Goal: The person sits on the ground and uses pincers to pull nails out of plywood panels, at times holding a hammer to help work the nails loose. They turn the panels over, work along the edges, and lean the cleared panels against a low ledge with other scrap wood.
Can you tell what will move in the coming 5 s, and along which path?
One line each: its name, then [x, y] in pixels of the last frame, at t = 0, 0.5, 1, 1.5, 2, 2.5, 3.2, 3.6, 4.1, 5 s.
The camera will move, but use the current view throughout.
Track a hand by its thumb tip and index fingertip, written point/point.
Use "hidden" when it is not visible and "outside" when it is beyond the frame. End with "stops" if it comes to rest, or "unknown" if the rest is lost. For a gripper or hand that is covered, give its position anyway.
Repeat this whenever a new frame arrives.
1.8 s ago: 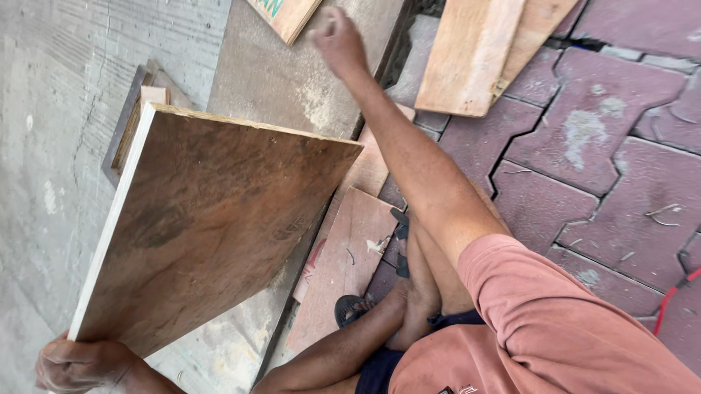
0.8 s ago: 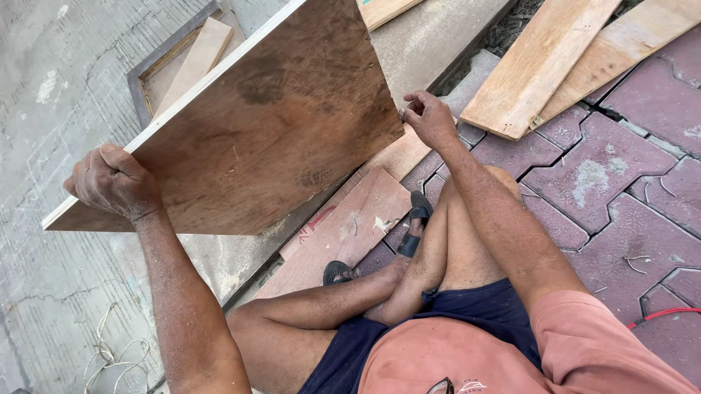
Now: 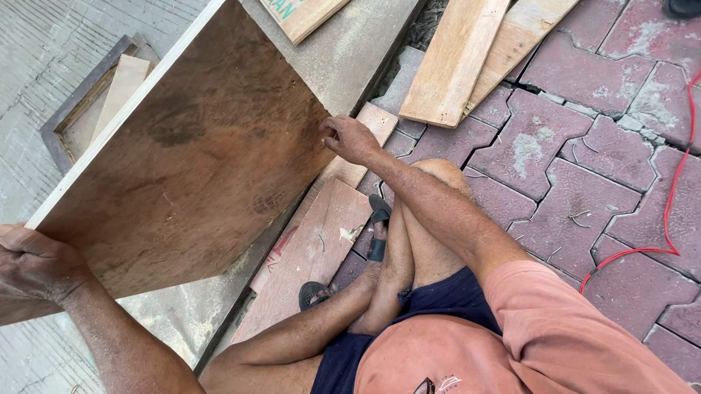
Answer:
large brown plywood panel: [181, 175] [182, 173] [177, 173] [181, 167] [180, 169] [186, 166] [194, 175] [178, 213] [240, 272] [225, 234]
left hand: [6, 242]/[38, 240] [3, 246]/[41, 238] [0, 250]/[35, 242] outside/[25, 243] outside/[22, 245] [7, 246]/[26, 248] [17, 236]/[45, 246] [77, 248]/[69, 245] [198, 339]/[172, 342] [248, 242]/[201, 215]
right hand: [326, 142]/[325, 130] [323, 143]/[323, 132] [322, 144]/[322, 133] [322, 146]/[321, 135] [323, 147]/[323, 136] [322, 146]/[321, 134] [342, 154]/[342, 143] [350, 120]/[354, 91] [383, 143]/[374, 116] [363, 90]/[359, 70]

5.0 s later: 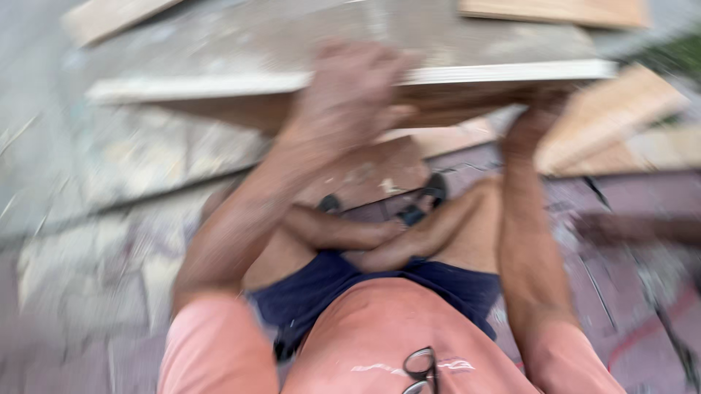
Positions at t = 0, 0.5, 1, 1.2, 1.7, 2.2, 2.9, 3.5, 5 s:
large brown plywood panel: [350, 101] [308, 77] [336, 93] [356, 96] [315, 100] [323, 104] [336, 101] [372, 98] [373, 93]
left hand: [402, 118]/[403, 64] [241, 95]/[216, 64] [263, 102]/[232, 71] [295, 99]/[267, 67] [243, 102]/[208, 70] [248, 108]/[214, 76] [267, 100]/[233, 72] [388, 58]/[363, 29] [385, 54]/[363, 22]

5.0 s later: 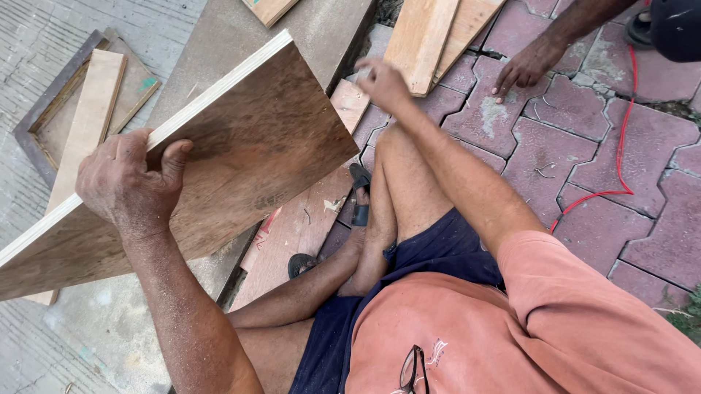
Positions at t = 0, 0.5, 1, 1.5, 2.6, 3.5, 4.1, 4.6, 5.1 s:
right hand: [360, 82]/[362, 67] [358, 129]/[347, 122] [359, 131]/[347, 124] [359, 131]/[347, 124] [358, 137]/[345, 126] stops

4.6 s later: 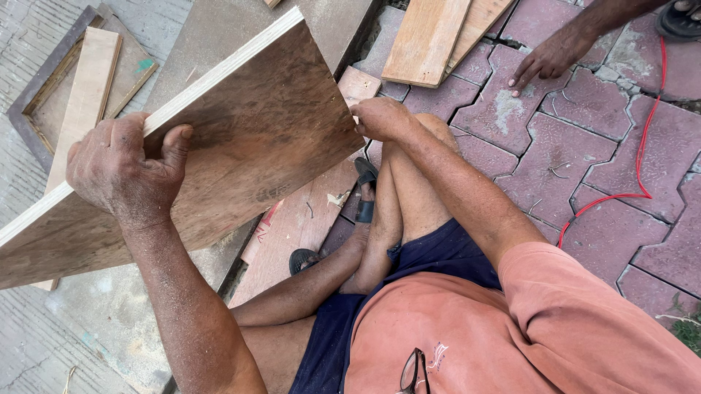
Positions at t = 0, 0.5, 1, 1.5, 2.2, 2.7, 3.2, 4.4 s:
large brown plywood panel: [217, 167] [217, 167] [220, 170] [216, 166] [202, 177] [202, 177] [208, 179] [208, 177]
left hand: [187, 141]/[149, 132] [187, 138]/[147, 133] [189, 143]/[150, 135] [190, 132]/[154, 134] [201, 129]/[159, 134] [200, 133]/[160, 137] [200, 138]/[160, 141] [197, 139]/[158, 137]
right hand: [363, 129]/[353, 117] [363, 129]/[353, 118] [363, 131]/[351, 120] [362, 126]/[353, 116] [361, 107]/[350, 89] [361, 114]/[353, 103] [363, 117]/[355, 108] [364, 119]/[352, 110]

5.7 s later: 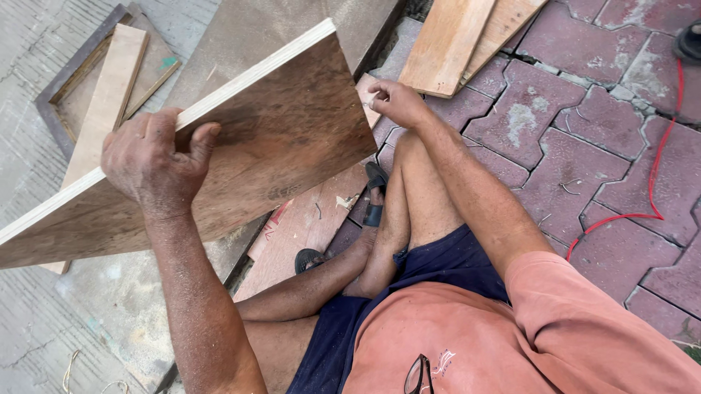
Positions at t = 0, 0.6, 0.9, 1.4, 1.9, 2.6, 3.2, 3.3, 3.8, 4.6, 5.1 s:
right hand: [373, 100]/[371, 88] [370, 117]/[364, 101] [373, 90]/[361, 59] [381, 113]/[379, 97] [384, 132]/[377, 118] [385, 130]/[376, 117] [385, 130]/[377, 117] [385, 130]/[376, 116] [384, 131]/[376, 116] [383, 62]/[372, 73] [413, 46]/[397, 63]

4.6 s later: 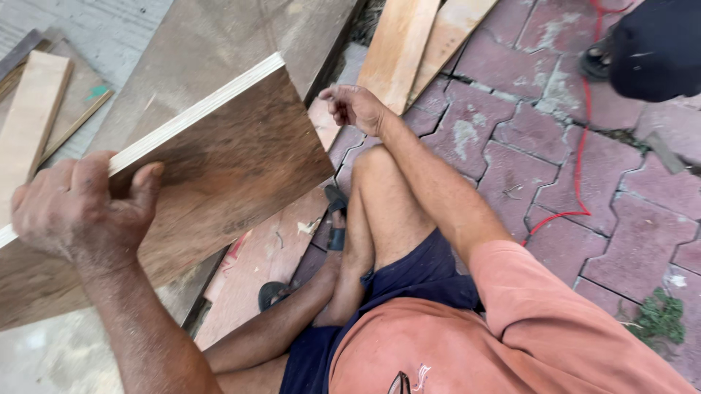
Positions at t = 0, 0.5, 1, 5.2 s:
left hand: [153, 176]/[110, 181] [152, 182]/[111, 182] [162, 164]/[117, 179] unknown
right hand: [332, 89]/[322, 99] [359, 73]/[345, 89] [337, 129]/[336, 123] [304, 202]/[294, 189]

